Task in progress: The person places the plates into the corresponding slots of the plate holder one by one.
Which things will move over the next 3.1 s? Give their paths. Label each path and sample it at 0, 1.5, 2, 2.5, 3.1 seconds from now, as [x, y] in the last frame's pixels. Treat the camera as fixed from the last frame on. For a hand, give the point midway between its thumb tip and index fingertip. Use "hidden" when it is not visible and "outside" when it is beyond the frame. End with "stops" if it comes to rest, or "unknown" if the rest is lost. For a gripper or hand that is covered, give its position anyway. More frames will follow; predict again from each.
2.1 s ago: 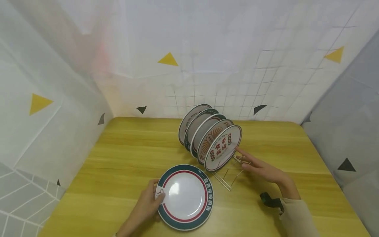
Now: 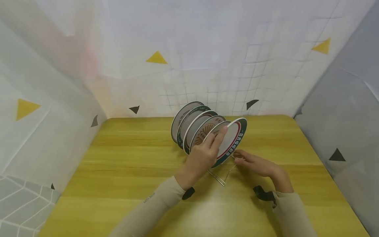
white plate with green rim and red ring: [228, 142] [224, 150] stops
left hand: [225, 137] [230, 168] [228, 169] stops

